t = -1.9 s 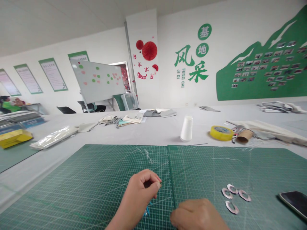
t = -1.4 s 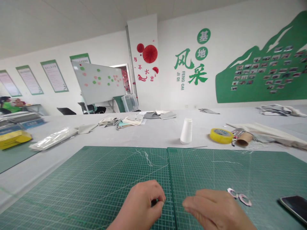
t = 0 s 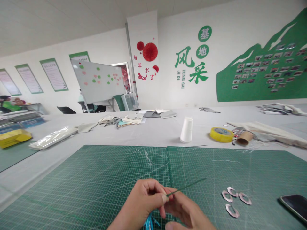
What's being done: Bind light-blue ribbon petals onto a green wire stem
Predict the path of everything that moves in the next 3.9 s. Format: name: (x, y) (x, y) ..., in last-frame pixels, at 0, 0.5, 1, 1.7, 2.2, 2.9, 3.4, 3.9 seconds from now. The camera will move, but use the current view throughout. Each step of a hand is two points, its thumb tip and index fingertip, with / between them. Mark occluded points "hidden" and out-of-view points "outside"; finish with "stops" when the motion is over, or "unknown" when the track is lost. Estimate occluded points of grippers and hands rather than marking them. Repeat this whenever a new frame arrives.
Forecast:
green wire stem with light-blue ribbon petals: (168, 195) (167, 191) (171, 209) (166, 197) (163, 191) (170, 224) (169, 204) (164, 192)
left hand: (167, 197)/(165, 202) (164, 193)/(162, 200) (163, 214)/(170, 225) (164, 201)/(163, 206) (159, 192)/(160, 201) (162, 224)/outside (166, 206)/(168, 214) (161, 194)/(161, 202)

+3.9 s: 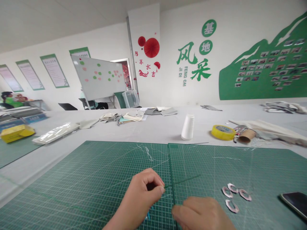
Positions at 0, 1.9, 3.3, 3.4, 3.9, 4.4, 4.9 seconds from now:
green wire stem with light-blue ribbon petals: (166, 187) (171, 206) (174, 213) (172, 218) (167, 188) (162, 203) (173, 223)
left hand: (162, 189)/(162, 196) (161, 209)/(169, 219) (162, 214)/(167, 226) (164, 219)/outside (165, 191)/(163, 197) (162, 206)/(164, 215) (173, 224)/outside
right hand: (184, 207)/(184, 227) (185, 196)/(186, 212) (185, 200)/(186, 216) (183, 200)/(185, 215) (177, 206)/(178, 221) (187, 200)/(186, 216) (181, 194)/(186, 212)

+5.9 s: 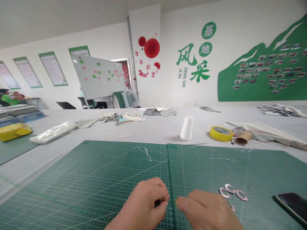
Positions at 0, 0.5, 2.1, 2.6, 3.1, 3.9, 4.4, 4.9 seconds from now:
green wire stem with light-blue ribbon petals: (160, 203) (174, 213) (170, 185) (173, 186) (176, 212) (179, 206) (155, 185) hidden
left hand: (161, 205)/(167, 216) (168, 214)/(172, 222) (168, 188)/(163, 192) (172, 190)/(168, 196) (163, 210)/(167, 219) (177, 208)/(177, 215) (159, 183)/(162, 193) (163, 200)/(164, 209)
right hand: (187, 202)/(185, 216) (178, 198)/(180, 212) unknown

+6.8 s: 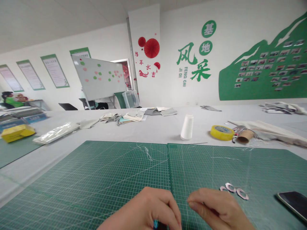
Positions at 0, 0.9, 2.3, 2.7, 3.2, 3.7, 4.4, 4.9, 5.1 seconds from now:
green wire stem with light-blue ribbon petals: (159, 225) (171, 190) (177, 197) (181, 206) (177, 204) (177, 202) (184, 201) (183, 206) (180, 218)
left hand: outside (170, 194)/(167, 199) (171, 198)/(177, 206) (175, 206)/(178, 216) (170, 216)/(183, 202) (169, 205)/(175, 205) (176, 198)/(178, 211) (174, 201)/(175, 213) (171, 207)/(170, 220)
right hand: (189, 201)/(191, 214) (179, 215)/(172, 187) (189, 200)/(181, 202) (189, 198)/(183, 203) (189, 194)/(184, 201) (189, 193)/(185, 200) (189, 192)/(186, 199) (185, 196)/(185, 205) (186, 202)/(188, 214)

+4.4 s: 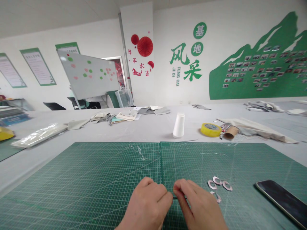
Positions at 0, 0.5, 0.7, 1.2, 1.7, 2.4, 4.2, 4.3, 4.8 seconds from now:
green wire stem with light-blue ribbon petals: (173, 197) (172, 203) (169, 214) (160, 210) (159, 207) (165, 210) hidden (158, 226) (157, 200)
left hand: (165, 196)/(167, 207) (164, 198)/(164, 210) (161, 205)/(159, 217) (152, 205)/(145, 220) (147, 204)/(144, 218) (162, 211)/(160, 215) (147, 210)/(151, 227) (150, 222)/outside outside
right hand: (178, 189)/(175, 195) (175, 192)/(174, 202) (175, 198)/(177, 210) (179, 194)/(183, 204) (193, 182)/(192, 188) (181, 184)/(183, 191) (175, 196)/(174, 206) (174, 198)/(174, 208) (173, 198)/(174, 211)

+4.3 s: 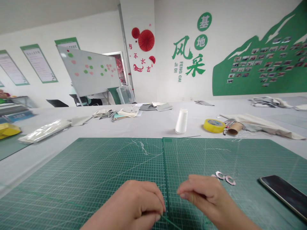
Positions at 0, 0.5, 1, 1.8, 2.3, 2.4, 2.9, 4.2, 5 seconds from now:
green wire stem with light-blue ribbon petals: (163, 217) (162, 193) (160, 175) (167, 193) (173, 207) (170, 195) hidden (164, 181) hidden
left hand: (155, 213)/outside outside (158, 175)/(158, 183) (153, 198)/(155, 208) (171, 208)/(173, 216) (168, 197)/(169, 204) (155, 181)/(161, 188) (159, 182)/(161, 191) (163, 203)/(167, 216)
right hand: (179, 190)/(179, 200) (177, 190)/(179, 203) (176, 196)/(172, 206) (183, 187)/(180, 195) (173, 190)/(174, 201) (172, 193)/(174, 205) (182, 194)/(176, 204) (179, 200)/(173, 208) (180, 190)/(179, 200)

